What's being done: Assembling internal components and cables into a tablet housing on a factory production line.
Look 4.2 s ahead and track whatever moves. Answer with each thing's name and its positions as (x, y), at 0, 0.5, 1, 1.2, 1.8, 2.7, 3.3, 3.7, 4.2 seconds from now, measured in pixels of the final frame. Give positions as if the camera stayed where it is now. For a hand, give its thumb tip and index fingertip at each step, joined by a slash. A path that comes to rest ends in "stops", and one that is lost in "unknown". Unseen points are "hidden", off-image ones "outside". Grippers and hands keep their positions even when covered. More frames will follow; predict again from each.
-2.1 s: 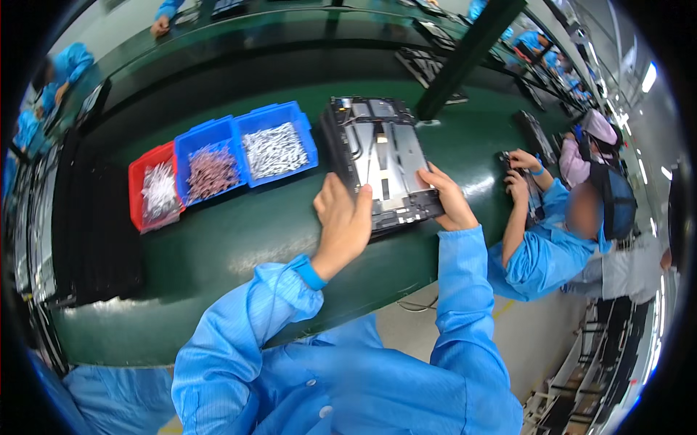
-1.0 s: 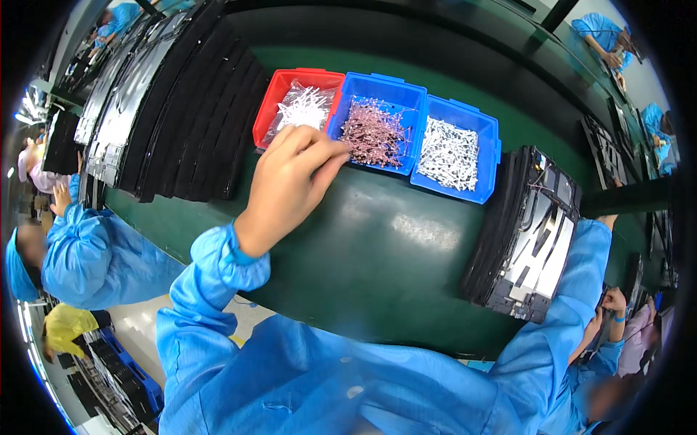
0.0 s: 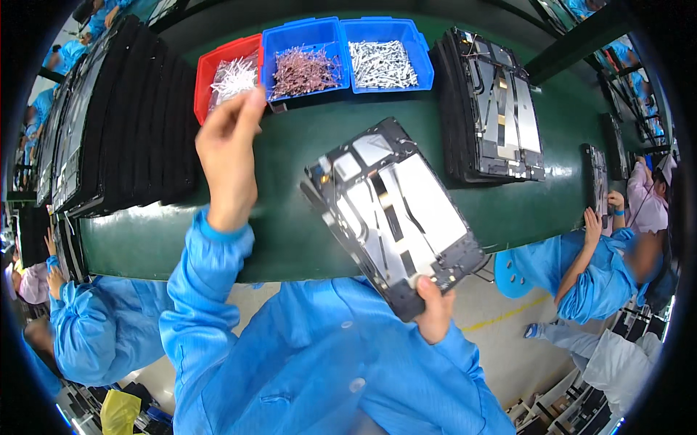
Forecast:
tablet housing on white foam pad: (394, 217) (365, 225) (368, 219) stops
left hand: (263, 103)/(260, 97) (341, 237)/(341, 228) (337, 216)/(335, 204) (318, 213)/(318, 200) (310, 195)/(307, 171) (313, 188)/(311, 188) (311, 189)/(309, 188) (315, 185)/(309, 183) (320, 180)/(311, 181)
right hand: (420, 282)/(417, 274) (399, 193)/(425, 153) (397, 192)/(423, 152) (327, 237)/(326, 201) (333, 190)/(333, 182) (334, 192)/(331, 183) (331, 186)/(332, 182) (340, 187)/(345, 182) (379, 73)/(382, 73)

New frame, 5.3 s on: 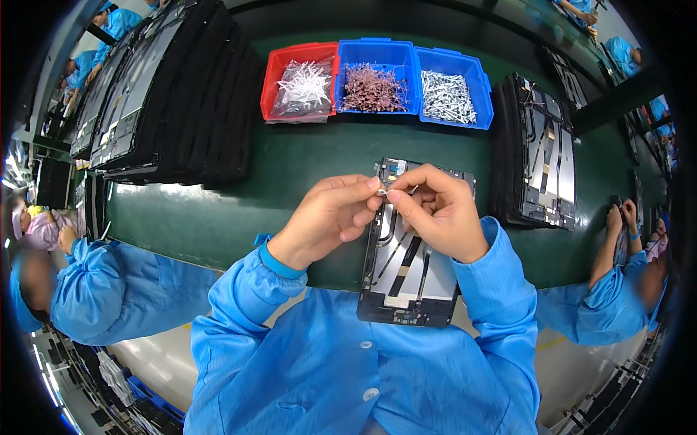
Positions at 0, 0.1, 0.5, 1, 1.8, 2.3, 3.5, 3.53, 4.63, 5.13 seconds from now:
tablet housing on white foam pad: (416, 241) (416, 241) (416, 241) (406, 250) (391, 169) (395, 176) (362, 169) (381, 177) (550, 152) (550, 152)
tablet housing on black foam pad: (566, 76) (566, 76) (566, 76) (566, 76) (566, 76) (566, 76) (566, 76) (566, 76) (566, 76) (484, 22)
small white button strip: (383, 192) (392, 181) (451, 209) (452, 207) (439, 238) (437, 250) hidden hidden hidden hidden
left hand: (372, 174)/(378, 188) (364, 159)/(367, 175) (326, 143)/(323, 137) (400, 241)/(404, 234) (389, 216)/(377, 171) (388, 224)/(375, 178) (346, 211)/(350, 181) (342, 206)/(352, 176) (357, 108)/(355, 99) (375, 105)/(374, 97)
right hand: (394, 202)/(392, 191) (398, 191)/(399, 180) (454, 200)/(455, 197) (460, 209)/(460, 207) (455, 237)/(454, 232) (449, 247)/(447, 242) (492, 233)/(490, 173) (482, 235)/(480, 179) (537, 54)/(546, 54) (487, 47)/(491, 56)

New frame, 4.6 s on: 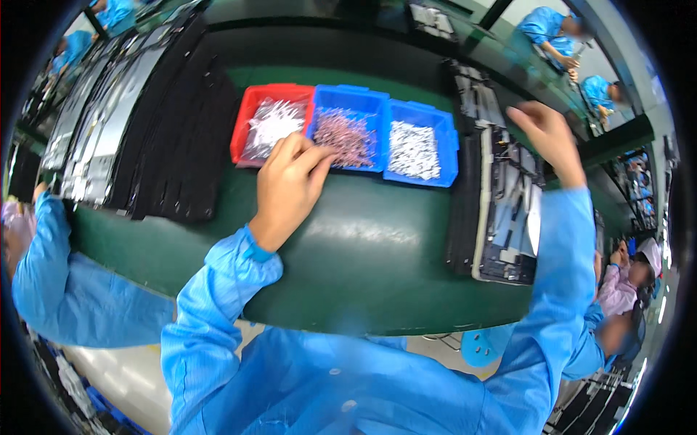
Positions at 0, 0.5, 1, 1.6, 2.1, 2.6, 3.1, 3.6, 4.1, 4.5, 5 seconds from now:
tablet housing on black foam pad: (477, 94) (478, 89) (361, 292) (369, 295) stops
left hand: (329, 160)/(327, 152) (347, 161)/(348, 154) (246, 181)/(251, 174) (335, 291)/(335, 284) (328, 277)/(333, 273) (322, 261)/(321, 251) (325, 259)/(321, 258) (323, 258)/(318, 259) (322, 261)/(321, 260) (328, 261)/(323, 258) (335, 260)/(324, 255)
right hand: (513, 113)/(522, 111) (464, 98)/(466, 105) (401, 396)/(442, 292) (392, 324)/(433, 289) (358, 285)/(355, 278) (350, 268)/(352, 263) (349, 271)/(350, 267) (348, 275)/(350, 270) (348, 278)/(348, 271) (353, 264)/(357, 262) (412, 155)/(411, 152)

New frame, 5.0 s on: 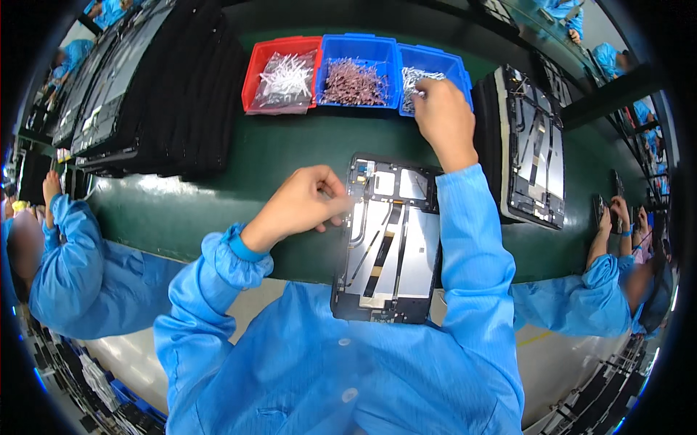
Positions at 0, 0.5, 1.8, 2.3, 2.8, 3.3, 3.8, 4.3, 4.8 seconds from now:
tablet housing on black foam pad: (390, 239) (390, 239) (390, 239) (391, 237) (362, 169) (366, 141) (374, 150) (376, 153) (379, 157)
small white button strip: hidden hidden (387, 199) (422, 212) (466, 217) (412, 201) (419, 219) (420, 222) (428, 229)
left hand: (351, 202)/(339, 199) (339, 187)/(332, 183) (336, 130)/(339, 134) (351, 242)/(335, 218) (361, 231)/(356, 199) (363, 207)/(362, 162) (370, 204)/(361, 155) (374, 207)/(363, 164) (373, 213)/(361, 168)
right hand: (422, 94)/(421, 92) (428, 93)/(430, 90) (404, 198)/(403, 196) (424, 219)/(426, 214) (471, 211)/(477, 209) (421, 199)/(424, 201) (424, 218)/(428, 211) (426, 215)/(429, 216) (432, 209)/(440, 189)

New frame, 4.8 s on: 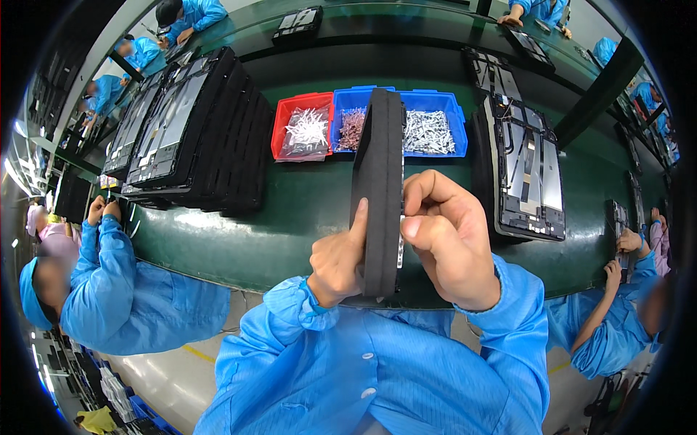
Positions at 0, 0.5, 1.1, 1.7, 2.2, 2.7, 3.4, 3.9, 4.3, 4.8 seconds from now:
tablet housing on black foam pad: (381, 194) (378, 193) (374, 191) (519, 182) (532, 161) stops
tablet housing on black foam pad: (492, 74) (492, 74) (492, 74) (492, 74) (492, 74) (432, 66) (353, 106) (403, 258) (392, 268) (392, 268)
left hand: (379, 240)/(361, 203) (381, 246)/(363, 202) (377, 242)/(370, 208) (454, 190)/(447, 180) (353, 154)/(349, 139) (355, 155)/(352, 149) (335, 127)/(335, 122) (342, 232)/(348, 227) (349, 247)/(354, 243) (350, 243)/(352, 235)
right hand: (404, 227)/(407, 211) (396, 270)/(405, 210) (401, 253)/(404, 190) (565, 205)/(559, 177) (581, 137)/(581, 121) (425, 77)/(450, 75) (433, 189)/(446, 69) (382, 316)/(443, 262) (391, 278)/(400, 231) (371, 248)/(370, 241)

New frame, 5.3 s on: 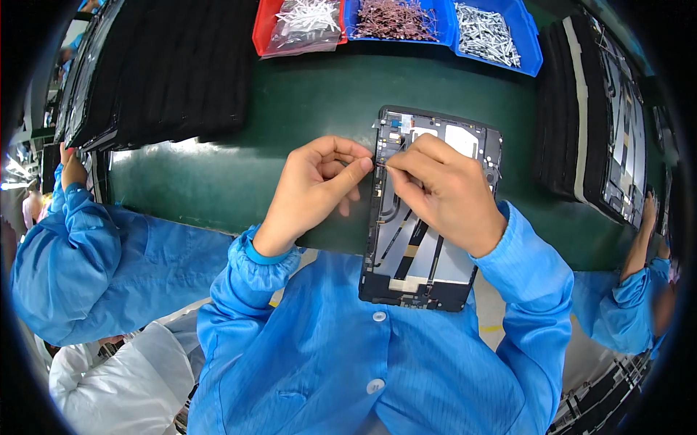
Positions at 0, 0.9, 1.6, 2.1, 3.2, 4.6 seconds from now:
tablet housing on black foam pad: (429, 209) (429, 209) (429, 209) (429, 209) (429, 209) (397, 98)
small white button strip: hidden hidden hidden hidden (420, 135) (495, 231)
left hand: (367, 162)/(366, 155) (370, 166)/(369, 164) (383, 163)/(372, 158) (368, 159)/(359, 155) (381, 94)/(383, 111) (396, 168)/(393, 106)
right hand: (403, 174)/(401, 167) (400, 175)/(406, 175) (419, 151)/(423, 149) (489, 40)/(492, 39) (440, 147)/(439, 131) (525, 221)/(516, 216)

